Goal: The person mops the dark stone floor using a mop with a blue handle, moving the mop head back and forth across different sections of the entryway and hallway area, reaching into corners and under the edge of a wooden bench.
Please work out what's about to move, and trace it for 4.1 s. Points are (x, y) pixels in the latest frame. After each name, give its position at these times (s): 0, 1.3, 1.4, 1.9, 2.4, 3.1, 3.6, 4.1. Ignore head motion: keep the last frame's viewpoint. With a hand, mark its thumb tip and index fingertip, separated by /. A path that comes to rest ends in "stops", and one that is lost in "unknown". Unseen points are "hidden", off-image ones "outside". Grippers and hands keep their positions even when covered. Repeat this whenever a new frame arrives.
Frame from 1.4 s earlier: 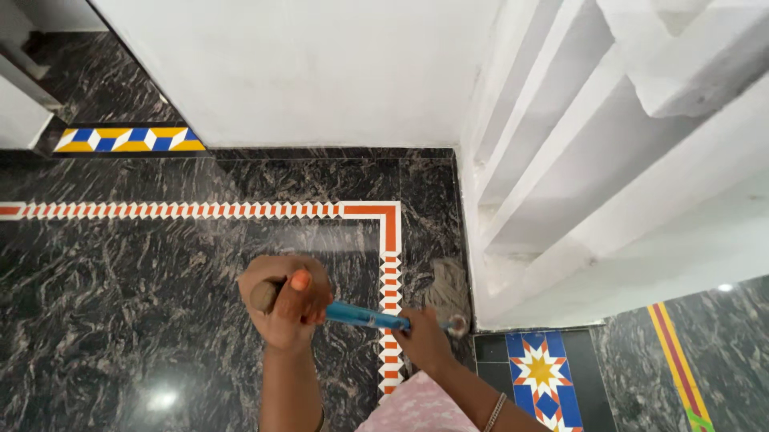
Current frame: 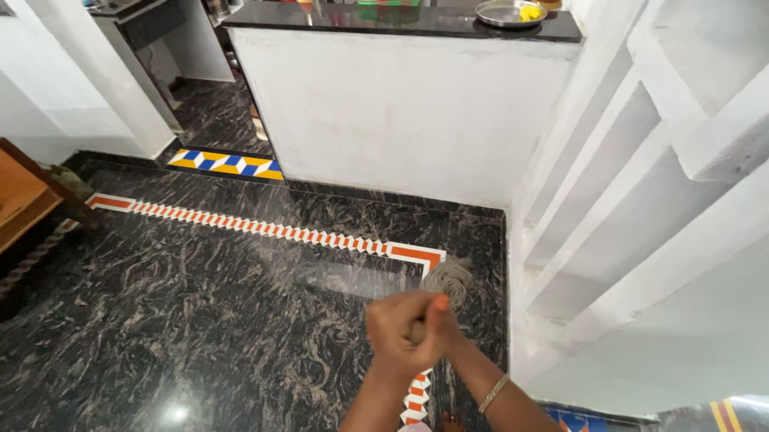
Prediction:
string mop with blue handle: (447, 288) (469, 312) (473, 327) (473, 326) (482, 335) outside outside outside
left hand: (444, 297)/(443, 311) (459, 301)/(434, 319) (470, 300)/(442, 318) (484, 358)/(447, 364) (484, 416)/(454, 425) outside outside outside
right hand: (413, 313)/(413, 317) (433, 311)/(434, 303) (434, 316)/(432, 310) (432, 341)/(429, 338) (444, 344)/(450, 362) outside outside outside

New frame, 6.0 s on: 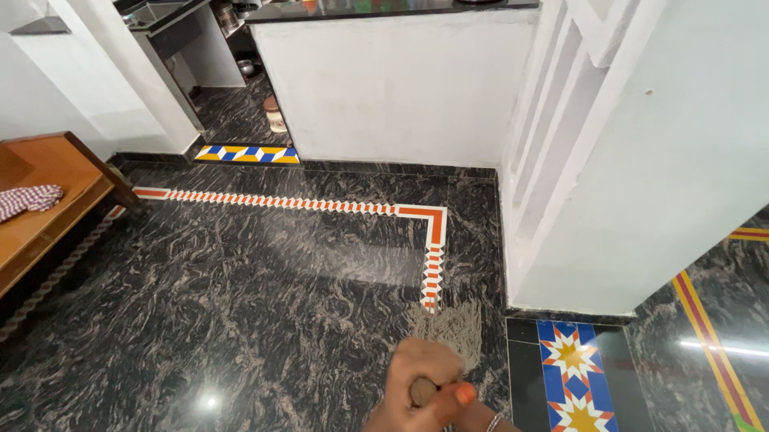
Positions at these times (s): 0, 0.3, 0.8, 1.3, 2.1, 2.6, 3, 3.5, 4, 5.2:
string mop with blue handle: (447, 334) (432, 313) (438, 295) (422, 370) (410, 322) (397, 249) (431, 258) (415, 214) (399, 182) (388, 188)
left hand: (463, 385)/(440, 384) (494, 390)/(462, 393) (446, 366)/(438, 373) outside (430, 363)/(402, 372) (471, 301)/(460, 318) (486, 261)/(456, 282) (459, 233)/(441, 250) (426, 194)/(417, 204) (400, 220)/(396, 233)
right hand: (456, 330)/(450, 367) (433, 334)/(436, 345) (419, 354)/(422, 326) (383, 405)/(386, 391) (389, 370)/(385, 371) (417, 305)/(405, 298) (447, 301)/(436, 306) (404, 258)/(417, 263) (394, 229)/(404, 232) (381, 241)/(390, 242)

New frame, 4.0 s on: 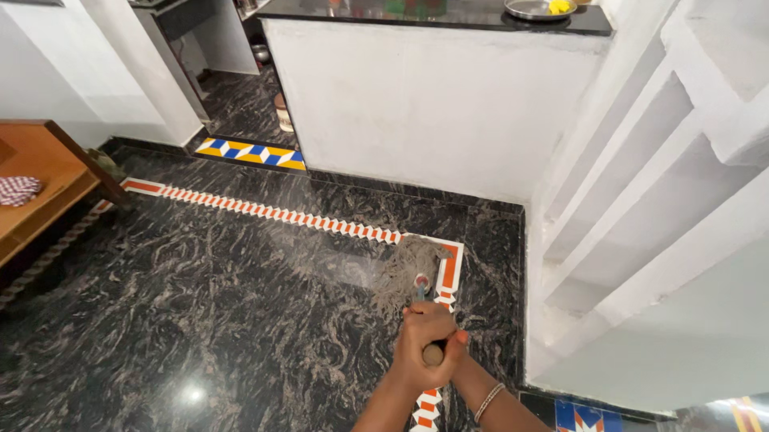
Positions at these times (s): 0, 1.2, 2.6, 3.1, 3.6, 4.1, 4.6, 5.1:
string mop with blue handle: (422, 280) (406, 277) (437, 412) outside outside (397, 422) (412, 411) (366, 323)
left hand: (461, 338)/(446, 347) (419, 349)/(411, 365) outside outside outside outside outside (456, 416)/(452, 429)
right hand: (408, 322)/(420, 327) (389, 332)/(401, 334) outside outside outside outside outside (399, 412)/(413, 409)

